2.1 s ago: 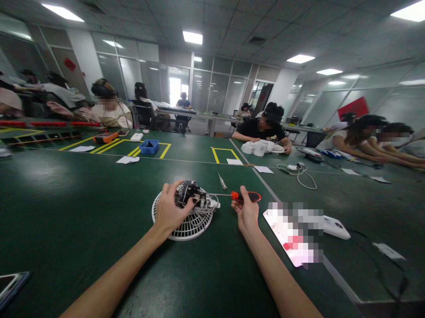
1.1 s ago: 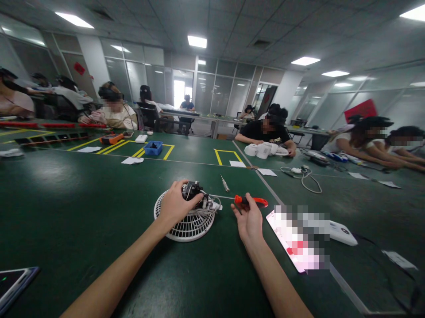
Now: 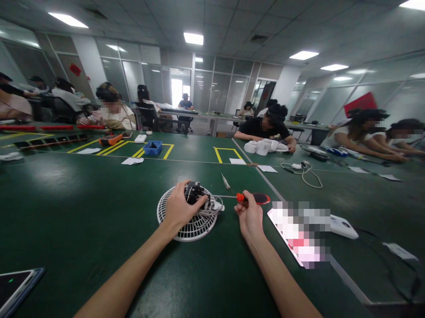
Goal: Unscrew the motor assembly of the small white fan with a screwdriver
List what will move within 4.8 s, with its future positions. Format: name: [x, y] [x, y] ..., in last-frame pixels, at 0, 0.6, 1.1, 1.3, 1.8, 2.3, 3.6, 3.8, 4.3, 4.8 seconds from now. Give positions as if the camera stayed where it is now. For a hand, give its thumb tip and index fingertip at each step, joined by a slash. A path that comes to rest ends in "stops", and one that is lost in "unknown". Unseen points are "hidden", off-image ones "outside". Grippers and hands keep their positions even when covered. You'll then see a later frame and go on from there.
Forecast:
right hand: [243, 189]/[245, 196] [242, 189]/[246, 192] [240, 196]/[243, 192] [237, 191]/[241, 197] [240, 192]/[240, 198] [244, 190]/[239, 196] [239, 195]/[240, 200] [237, 192]/[240, 202] [239, 194]/[238, 201] [236, 191]/[240, 205]

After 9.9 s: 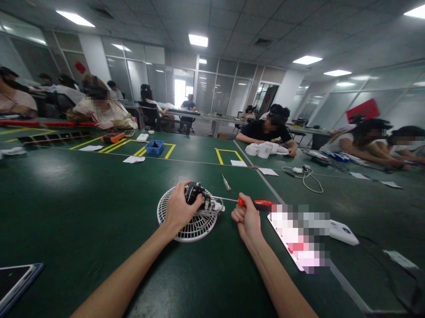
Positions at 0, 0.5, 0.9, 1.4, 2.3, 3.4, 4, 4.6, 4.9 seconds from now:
right hand: [239, 191]/[248, 211] [236, 189]/[239, 205] [235, 189]/[237, 201] [234, 194]/[239, 195] [236, 195]/[244, 194] [238, 192]/[242, 195] [240, 194]/[242, 197] [244, 192]/[246, 196] [242, 195]/[248, 194]

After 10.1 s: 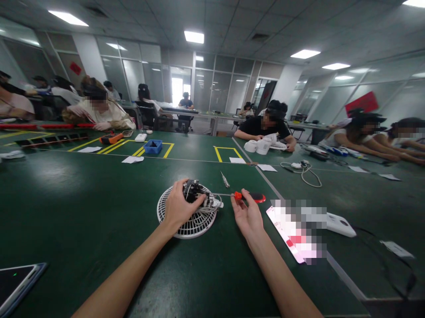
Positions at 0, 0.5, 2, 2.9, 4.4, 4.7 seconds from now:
right hand: [240, 189]/[247, 191] [239, 192]/[244, 192] [238, 191]/[243, 192] [238, 191]/[245, 191] [241, 199]/[247, 195] [242, 203]/[247, 192]

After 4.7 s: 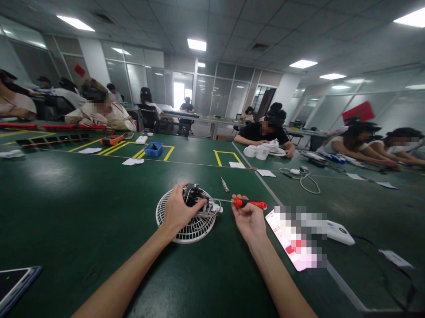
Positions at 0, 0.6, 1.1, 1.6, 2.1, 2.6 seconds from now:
right hand: [242, 208]/[247, 198] [244, 192]/[243, 196] [244, 201]/[248, 196] [244, 192]/[244, 197] [244, 201]/[247, 198] [238, 194]/[241, 198]

